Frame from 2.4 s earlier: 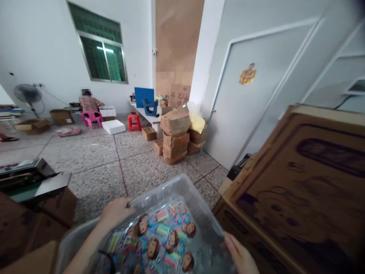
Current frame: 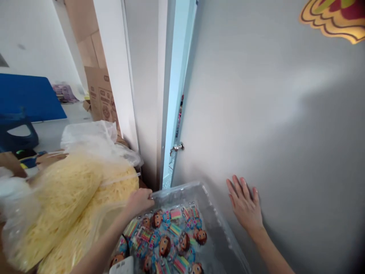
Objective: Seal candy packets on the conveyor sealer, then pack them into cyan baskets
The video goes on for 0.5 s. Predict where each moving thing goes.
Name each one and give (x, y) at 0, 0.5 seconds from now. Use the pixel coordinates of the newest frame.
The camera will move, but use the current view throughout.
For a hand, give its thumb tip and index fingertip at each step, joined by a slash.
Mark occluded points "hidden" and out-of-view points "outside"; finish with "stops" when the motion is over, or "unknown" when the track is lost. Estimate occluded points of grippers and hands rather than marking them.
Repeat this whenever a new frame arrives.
clear plastic bin of candy packets: (168, 237) (186, 184)
gray door: (268, 129) (259, 109)
left hand: (149, 200)/(149, 202) (171, 174)/(172, 175)
right hand: (235, 197)/(229, 181) (218, 161)/(215, 158)

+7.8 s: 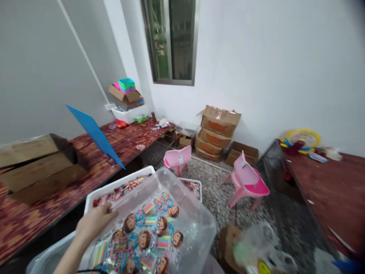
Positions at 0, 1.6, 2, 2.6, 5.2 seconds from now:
clear plastic bin of candy packets: (140, 232) (196, 146) (187, 134) (183, 128) hidden
left hand: (114, 209)/(111, 213) (181, 137)/(181, 139) (176, 127)/(176, 130) (169, 126)/(169, 129) unknown

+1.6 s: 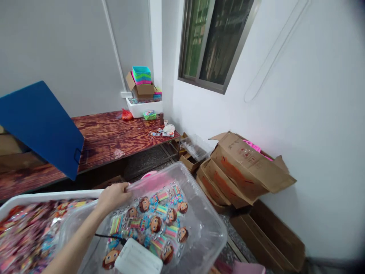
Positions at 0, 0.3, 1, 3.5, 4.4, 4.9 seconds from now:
clear plastic bin of candy packets: (145, 227) (159, 178) (166, 159) hidden (131, 144) (131, 144)
left hand: (130, 191)/(126, 195) (149, 158)/(146, 163) (143, 149)/(140, 154) unknown

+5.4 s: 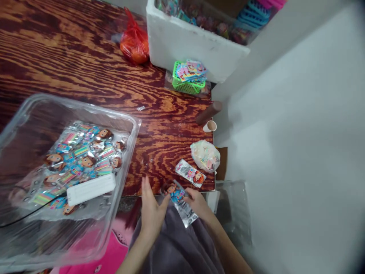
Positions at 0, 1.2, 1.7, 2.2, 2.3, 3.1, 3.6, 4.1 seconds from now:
blue cartoon candy packets: (181, 202) (166, 184) (168, 182) (170, 182) (171, 182) (177, 170) (181, 163) (165, 172)
thin rubber band: hidden hidden hidden hidden hidden (205, 160) (198, 153) (181, 163)
left hand: (171, 193)/(157, 176) (168, 182)/(170, 178) (170, 180)/(172, 178) (172, 181)/(174, 177) (172, 180)/(175, 177) (177, 168)/(181, 166) (182, 159)/(186, 157) (168, 167)/(174, 163)
right hand: (183, 200)/(182, 200) (209, 175)/(208, 175) (212, 161)/(210, 162) (210, 161)/(209, 163) (211, 160)/(210, 162) (209, 152)/(213, 153) (197, 149)/(200, 150) (184, 153)/(187, 158)

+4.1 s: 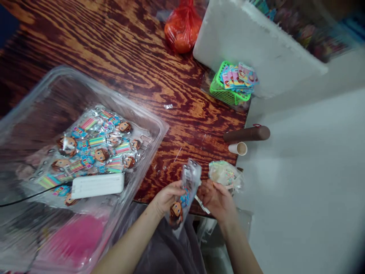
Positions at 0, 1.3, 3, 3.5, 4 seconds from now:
clear plastic bin of candy packets: (77, 169) (77, 169) (77, 169) (77, 169) (68, 177)
blue cartoon candy packets: (184, 198) (175, 207) hidden hidden outside
pink cartoon candy packet: (211, 198) (211, 198) hidden hidden (88, 263)
small foil scrap: (168, 106) (168, 106) (163, 106) (190, 145) (181, 148)
thin rubber band: (204, 190) (192, 214) (199, 204) stops
left hand: (189, 194)/(195, 187) (180, 204)/(180, 193) unknown
right hand: (212, 181)/(212, 187) (196, 225)/(187, 216) (169, 112)/(166, 108) (183, 153)/(190, 146) (113, 190)/(131, 171)

